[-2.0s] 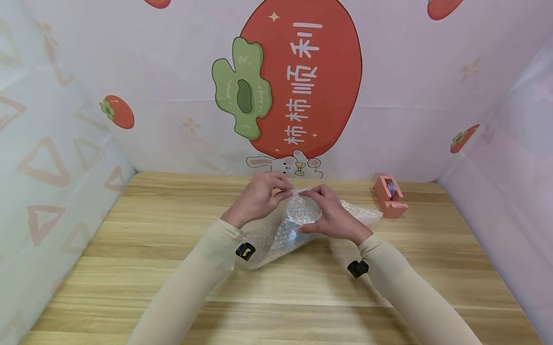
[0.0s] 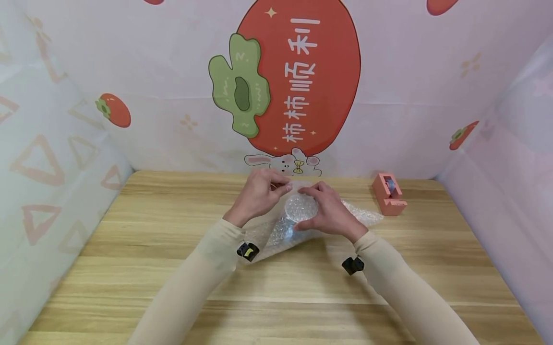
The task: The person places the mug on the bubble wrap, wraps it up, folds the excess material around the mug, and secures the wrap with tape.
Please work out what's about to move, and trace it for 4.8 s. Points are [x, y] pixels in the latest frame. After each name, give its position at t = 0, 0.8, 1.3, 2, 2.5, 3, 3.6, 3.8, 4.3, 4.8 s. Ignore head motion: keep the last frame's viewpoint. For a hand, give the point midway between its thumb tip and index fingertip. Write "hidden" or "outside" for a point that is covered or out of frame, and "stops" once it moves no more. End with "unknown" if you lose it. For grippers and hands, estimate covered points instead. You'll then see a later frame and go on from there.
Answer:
left hand: [288, 187] [296, 210] [295, 215] [296, 220] [298, 226] [294, 229] [295, 228] [294, 229] [295, 208] [296, 210]
right hand: [292, 211] [298, 212] [299, 212] [300, 211] [299, 213] [302, 214] stops

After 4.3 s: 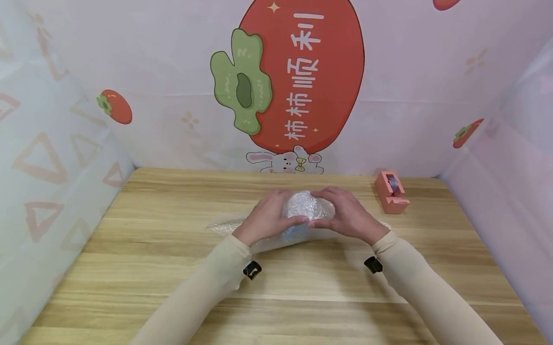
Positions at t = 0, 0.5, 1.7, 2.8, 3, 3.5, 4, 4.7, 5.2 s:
right hand: [305, 211] [306, 211] [325, 211] [330, 219] [328, 219] [322, 219] [326, 211] [322, 208] [322, 214]

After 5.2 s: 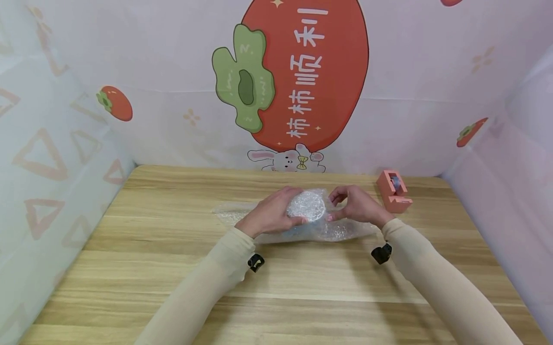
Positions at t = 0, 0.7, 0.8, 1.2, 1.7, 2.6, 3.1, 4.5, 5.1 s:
right hand: [324, 213] [323, 218] [323, 218] [324, 219] [323, 222] [324, 228] [320, 220] [328, 199] [322, 192]

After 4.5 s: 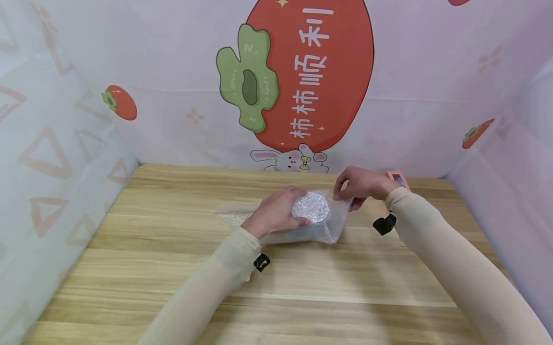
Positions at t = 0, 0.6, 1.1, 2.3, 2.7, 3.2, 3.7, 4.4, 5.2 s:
clear bubble wrap sheet: [307, 219] [306, 219] [306, 218] [306, 219] [306, 220] [305, 220] [301, 223] [304, 226] [301, 237]
right hand: [331, 200] [325, 193] [321, 194] [317, 194] [319, 196] [314, 198] [311, 197] [321, 205] [313, 197]

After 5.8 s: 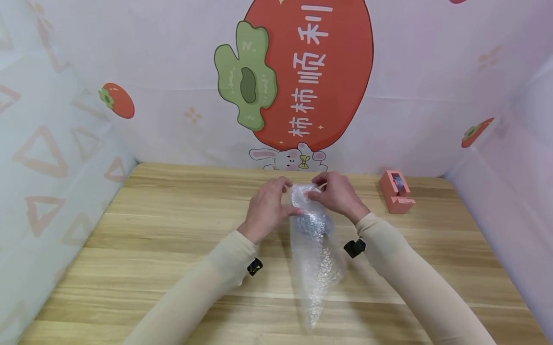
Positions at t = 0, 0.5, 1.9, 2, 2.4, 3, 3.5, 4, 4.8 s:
light blue mug: [309, 211] [312, 210] [313, 208] [313, 209] [313, 207] [313, 200] stops
clear bubble wrap sheet: [314, 239] [318, 238] [321, 238] [321, 238] [324, 233] [326, 225] [326, 223] [326, 221] [327, 218]
left hand: [295, 201] [300, 201] [303, 206] [303, 206] [304, 204] [304, 195] [304, 195] [304, 201] [302, 201]
right hand: [306, 189] [305, 191] [307, 192] [311, 194] [325, 216] [324, 213] [325, 215] [325, 213] [333, 217]

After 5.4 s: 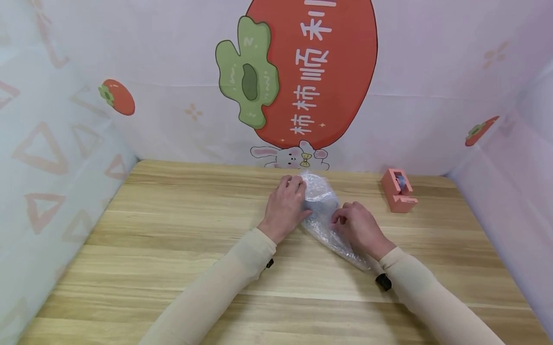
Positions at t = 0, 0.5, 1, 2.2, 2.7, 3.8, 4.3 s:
clear bubble wrap sheet: [327, 216] [323, 211] [320, 208] [320, 207] stops
right hand: [329, 226] [321, 235] [320, 230] [340, 239] [332, 219] [322, 196] [320, 191]

